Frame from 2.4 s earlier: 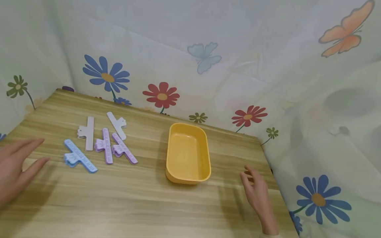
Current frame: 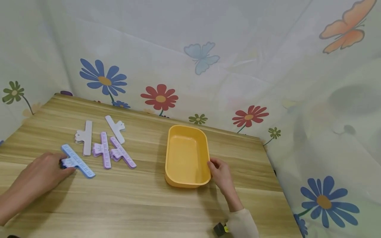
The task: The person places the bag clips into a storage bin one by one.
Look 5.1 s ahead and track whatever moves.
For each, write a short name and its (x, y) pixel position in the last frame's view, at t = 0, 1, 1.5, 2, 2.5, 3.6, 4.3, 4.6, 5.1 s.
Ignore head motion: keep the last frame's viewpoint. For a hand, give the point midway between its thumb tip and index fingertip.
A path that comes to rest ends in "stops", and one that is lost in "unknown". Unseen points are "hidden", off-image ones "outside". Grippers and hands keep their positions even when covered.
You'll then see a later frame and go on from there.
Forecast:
blue bag clip: (77, 161) (69, 164) (82, 161) (107, 154) (126, 151) (166, 150) (182, 156) (186, 158) (193, 159)
left hand: (69, 162) (70, 157) (85, 153) (110, 146) (129, 143) (168, 142) (183, 147) (187, 147) (193, 149)

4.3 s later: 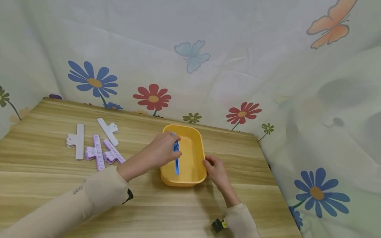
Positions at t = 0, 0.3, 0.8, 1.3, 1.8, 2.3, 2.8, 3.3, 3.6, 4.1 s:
blue bag clip: (176, 155) (181, 157) (188, 158) (190, 162) (193, 164) (192, 166) (192, 167) (188, 162) stops
left hand: (177, 146) (182, 147) (188, 148) (190, 152) (191, 156) (192, 155) (190, 155) (187, 152) (188, 151) (187, 139)

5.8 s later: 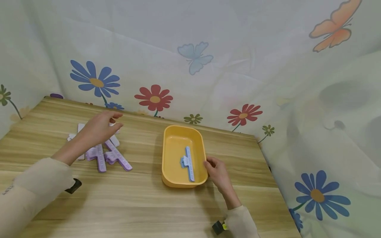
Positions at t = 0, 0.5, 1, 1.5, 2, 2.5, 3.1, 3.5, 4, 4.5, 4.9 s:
white bag clip: (114, 138) (114, 138) (114, 138) (114, 138) (114, 138) (119, 134) (119, 134) (120, 132) (121, 128) (124, 129) (125, 130)
left hand: (122, 120) (115, 121) (116, 122) (115, 123) (115, 125) (116, 126) (115, 127) (117, 124) (118, 120) (122, 119) (123, 119)

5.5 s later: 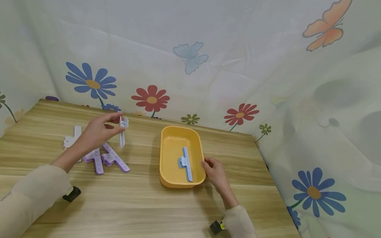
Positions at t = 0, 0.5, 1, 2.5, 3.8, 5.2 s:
white bag clip: (123, 130) (130, 131) (139, 134) (168, 143) (168, 151) (167, 158)
left hand: (123, 121) (130, 122) (139, 124) (169, 136) (170, 146) (171, 138)

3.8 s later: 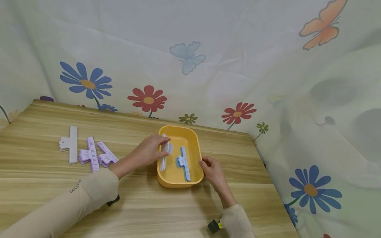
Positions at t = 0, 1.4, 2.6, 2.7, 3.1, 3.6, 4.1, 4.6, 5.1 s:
left hand: (167, 146) (168, 138) (144, 112) (139, 111) (119, 106) (94, 105) (71, 106) (60, 111) (59, 121)

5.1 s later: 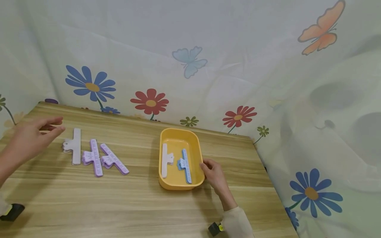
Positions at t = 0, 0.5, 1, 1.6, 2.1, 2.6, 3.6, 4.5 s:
white bag clip: (75, 145) (75, 145) (75, 145) (75, 145) (79, 143) (80, 143) (71, 139) (74, 132)
left hand: (64, 122) (65, 132) (65, 138) (66, 143) (67, 143) (69, 143) (69, 134) (79, 125)

